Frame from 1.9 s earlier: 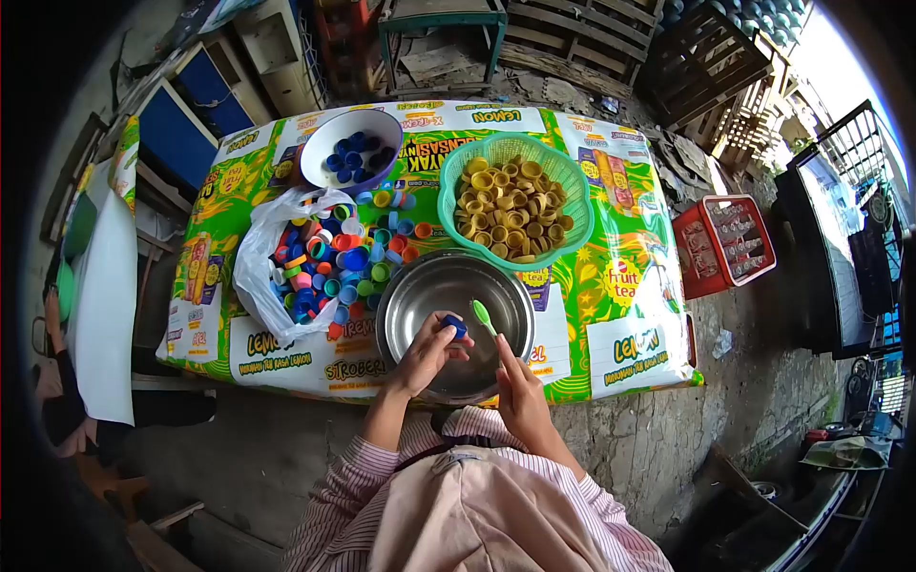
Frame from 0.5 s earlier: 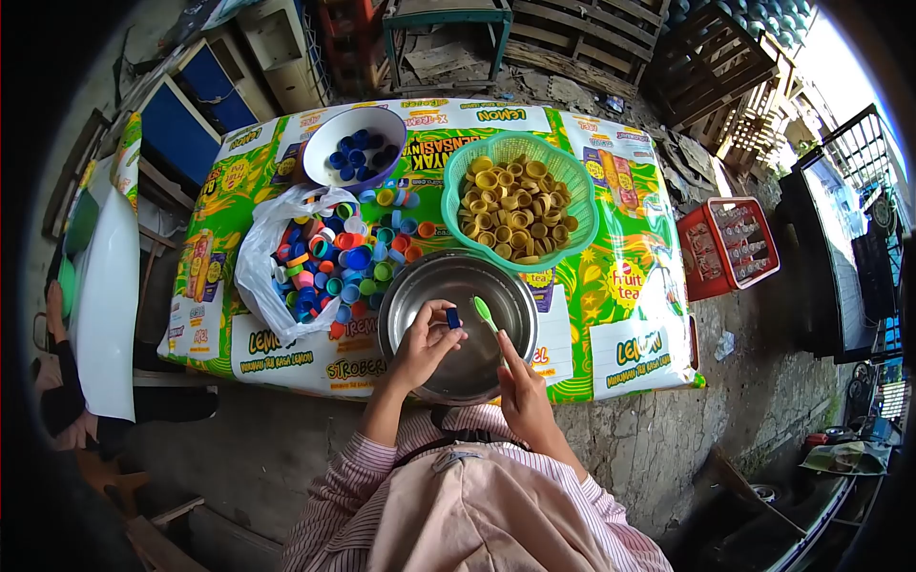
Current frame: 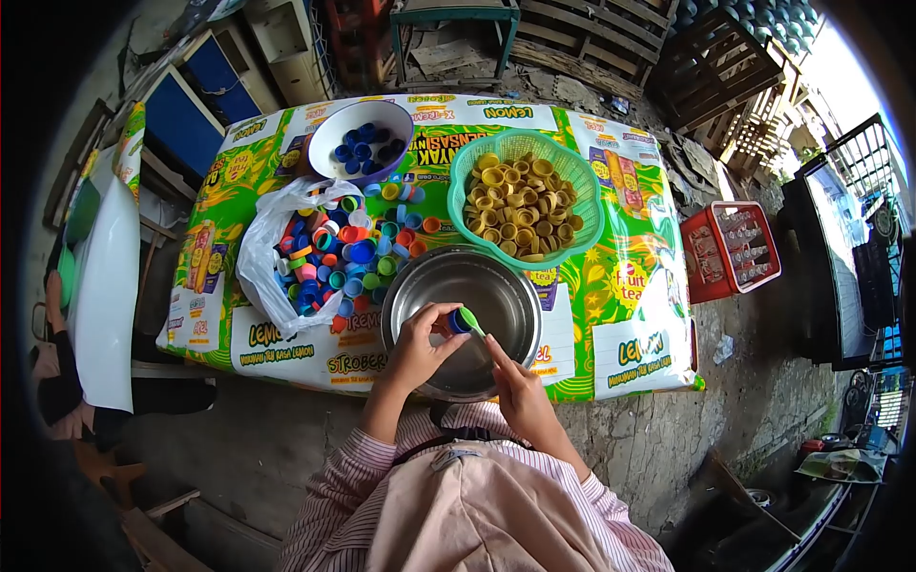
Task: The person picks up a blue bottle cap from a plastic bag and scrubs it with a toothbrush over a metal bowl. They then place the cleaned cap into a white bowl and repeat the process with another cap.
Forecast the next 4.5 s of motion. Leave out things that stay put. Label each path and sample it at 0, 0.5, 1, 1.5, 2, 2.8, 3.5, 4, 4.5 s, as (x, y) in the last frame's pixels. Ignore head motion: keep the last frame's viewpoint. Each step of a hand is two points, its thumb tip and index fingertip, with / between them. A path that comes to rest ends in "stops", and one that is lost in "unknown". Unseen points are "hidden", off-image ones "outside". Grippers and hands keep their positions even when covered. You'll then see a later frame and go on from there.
green toothbrush: (479, 330) (476, 326) (482, 312) (464, 325) (457, 331) (466, 323) (489, 356) (496, 283) (492, 284)
small dark blue bottle cap: (457, 322) (452, 316) (451, 307) (448, 310) (441, 313) (444, 310) (461, 358) (476, 265) (467, 270)
left hand: (466, 336)/(462, 306) (459, 334)/(459, 297) (453, 326)/(452, 287) (454, 332)/(438, 300) (436, 329)/(438, 305) (435, 281)/(454, 316) (492, 346)/(443, 371) (446, 250)/(492, 254) (455, 281)/(464, 248)
right hand: (495, 375)/(492, 335) (495, 375)/(490, 332) (501, 365)/(495, 321) (489, 371)/(479, 331) (485, 375)/(475, 334) (490, 369)/(477, 331) (547, 365)/(498, 355) (511, 333)/(507, 292) (508, 340)/(502, 296)

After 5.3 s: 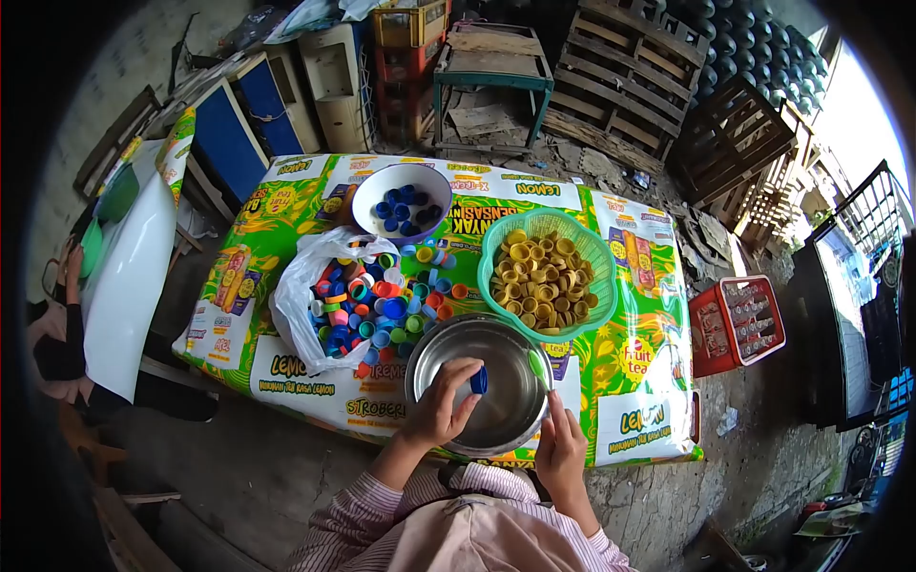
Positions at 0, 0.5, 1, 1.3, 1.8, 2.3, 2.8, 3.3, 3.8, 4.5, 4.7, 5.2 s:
green toothbrush: (544, 380) (521, 388) (534, 384) (533, 381) (535, 382) (523, 387) (544, 383) (550, 390) (550, 388) (495, 392) (504, 379) (510, 386)
large bright blue bottle cap: (394, 307) (394, 307) (394, 307) (394, 307) (394, 307) (395, 309) (459, 358) (478, 384) stops
left hand: (478, 395)/(478, 363) (484, 405)/(489, 379) (478, 402)/(488, 379) (430, 296)/(426, 279) (392, 311)/(385, 290) (397, 323)/(391, 311) (464, 375)/(460, 342) (475, 395)/(484, 373) (482, 395)/(480, 363) (479, 396)/(471, 366) (480, 398)/(471, 372) (480, 394)/(471, 364)
right hand: (546, 421)/(552, 389) (532, 427)/(528, 396) (537, 422)/(539, 390) (535, 426)/(534, 396) (538, 421)/(544, 393) (530, 424)/(532, 394) (547, 421)/(553, 389) (555, 429)/(560, 398) (556, 429)/(562, 397) (510, 430)/(509, 396) (515, 418)/(516, 383) (520, 427)/(523, 392)

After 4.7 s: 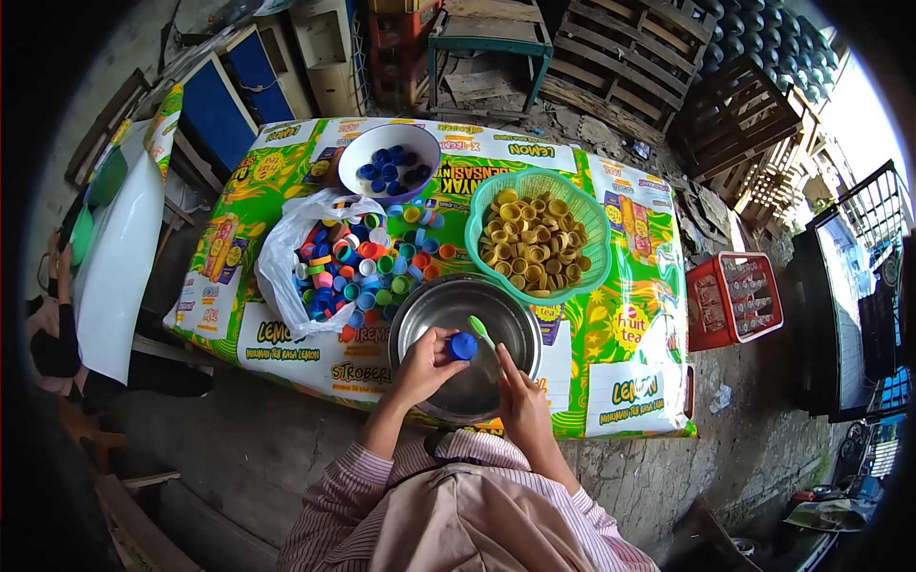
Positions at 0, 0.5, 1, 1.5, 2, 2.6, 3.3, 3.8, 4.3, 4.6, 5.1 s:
green toothbrush: (490, 342) (496, 349) (489, 342) (512, 343) (506, 347) (488, 357) (482, 354) (489, 355) (496, 352) (493, 353) (489, 357)
left hand: (465, 362)/(457, 335) (465, 358)/(456, 326) (467, 358)/(456, 330) (470, 358)/(464, 335) (456, 344)/(474, 331) (439, 328)/(467, 328) (438, 327)/(454, 332) (435, 324)/(453, 326) (430, 328)/(448, 326) (435, 330)/(456, 328) (458, 350)/(463, 334)
right hand: (501, 383)/(502, 347) (505, 394)/(509, 356) (505, 386)/(508, 348) (516, 388)/(525, 349) (511, 396)/(518, 357) (493, 404)/(501, 363) (488, 401)/(494, 361) (494, 400)/(503, 363) stops

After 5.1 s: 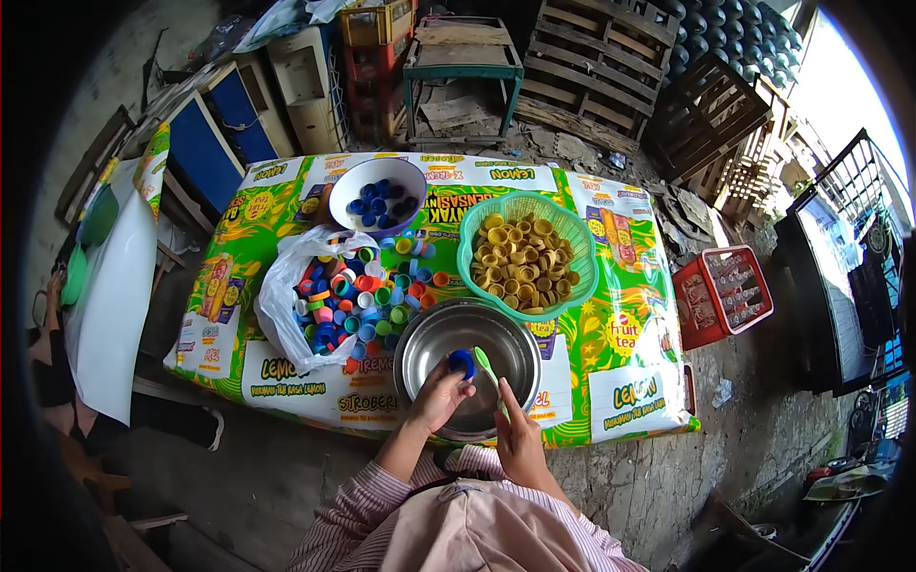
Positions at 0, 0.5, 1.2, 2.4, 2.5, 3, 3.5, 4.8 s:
green toothbrush: (492, 375) (493, 370) (495, 368) (493, 360) (479, 371) (483, 365) (504, 365) (476, 400)
large bright blue bottle cap: (461, 363) (459, 363) (459, 363) (468, 348) (470, 345) (473, 345) (472, 348) (458, 387)
left hand: (461, 371)/(464, 355) (459, 367)/(460, 345) (452, 363)/(457, 349) (454, 348)/(471, 328) (452, 348)/(468, 326) (457, 351)/(469, 324) (451, 349)/(473, 326) (490, 374)/(453, 404)
right hand: (497, 417)/(507, 379) (497, 418)/(501, 381) (496, 415)/(502, 378) (501, 405)/(505, 367) (492, 413)/(492, 375) (495, 411)/(495, 372) (511, 412)/(514, 374) (511, 431)/(484, 404)

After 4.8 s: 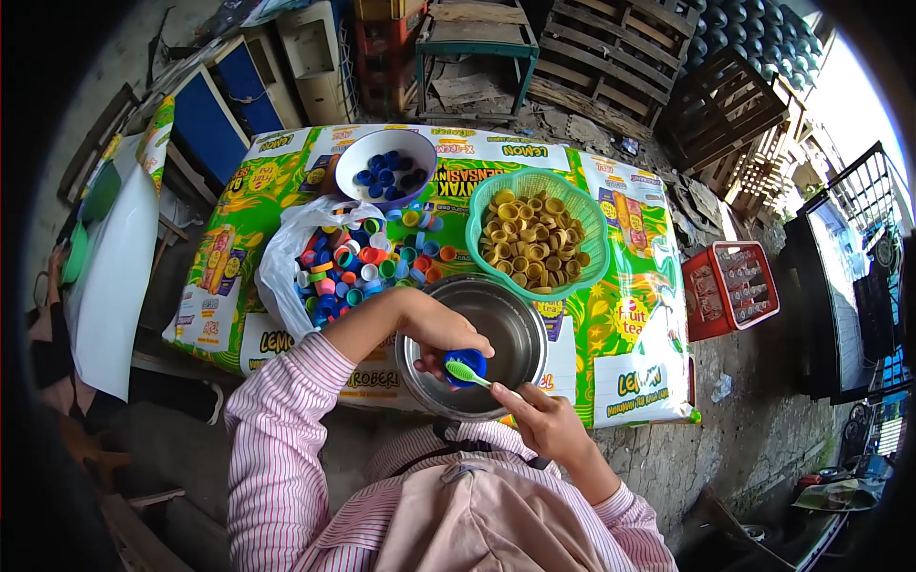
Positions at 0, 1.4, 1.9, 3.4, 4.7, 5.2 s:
green toothbrush: (481, 380) (497, 355) (543, 351) (510, 365) (494, 371) (526, 353)
large bright blue bottle cap: (464, 366) (483, 333) (484, 335) (369, 159) stops
small dark blue bottle cap: hidden hidden hidden hidden (331, 248) (432, 318)
left hand: (497, 353)/(457, 383) (504, 303)/(484, 350) (498, 348)/(486, 319) (350, 276)/(351, 265) (329, 245)/(335, 236) (443, 331)/(436, 302)
right hand: (515, 414)/(489, 385) (531, 397)/(513, 359) (554, 395)/(555, 357) (524, 407)/(521, 372) (516, 410)/(507, 377) (539, 396)/(539, 361)

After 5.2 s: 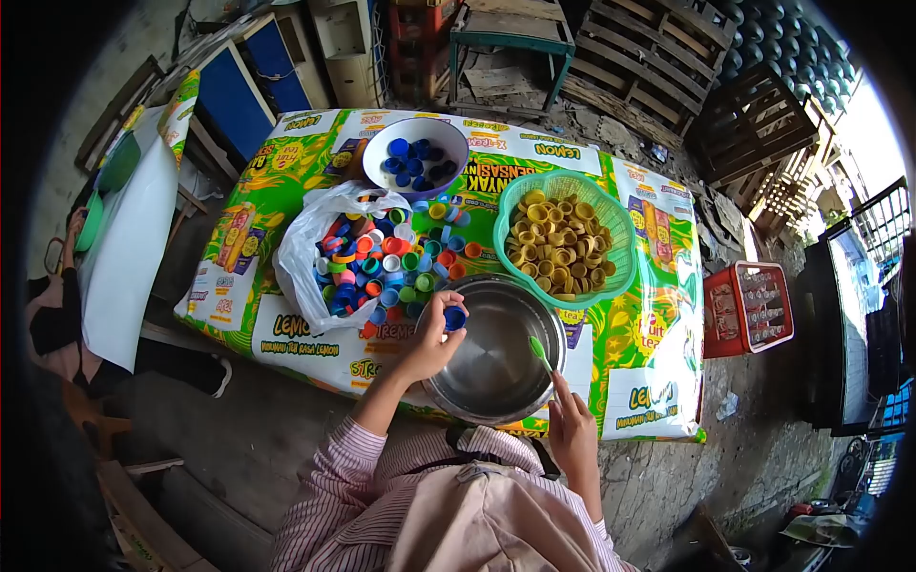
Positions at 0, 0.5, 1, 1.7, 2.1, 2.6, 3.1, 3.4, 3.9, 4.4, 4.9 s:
green toothbrush: (545, 362) (541, 371) (542, 369) (517, 358) (527, 349) (535, 350) (527, 357) (513, 357) (521, 360) stops
small dark blue bottle cap: (454, 317) (488, 350) (487, 348) (501, 350) (501, 351) (505, 349) (497, 344) (499, 351) (494, 341) stops
left hand: (464, 332)/(459, 301) (486, 363)/(495, 341) (483, 358)/(492, 337) (495, 355)/(502, 336) (496, 361)/(502, 340) (495, 356)/(507, 336) (486, 350)/(499, 332) (486, 353)/(500, 337) (480, 345)/(496, 329) (482, 343)/(498, 340) (474, 336)/(499, 344)
right hand: (554, 406)/(558, 371) (548, 415)/(552, 380) (550, 413)/(555, 378) (527, 402)/(529, 366) (537, 395)/(539, 360) (539, 396)/(545, 359) (531, 403)/(540, 366) (526, 397)/(535, 359) (529, 407)/(536, 370) stops

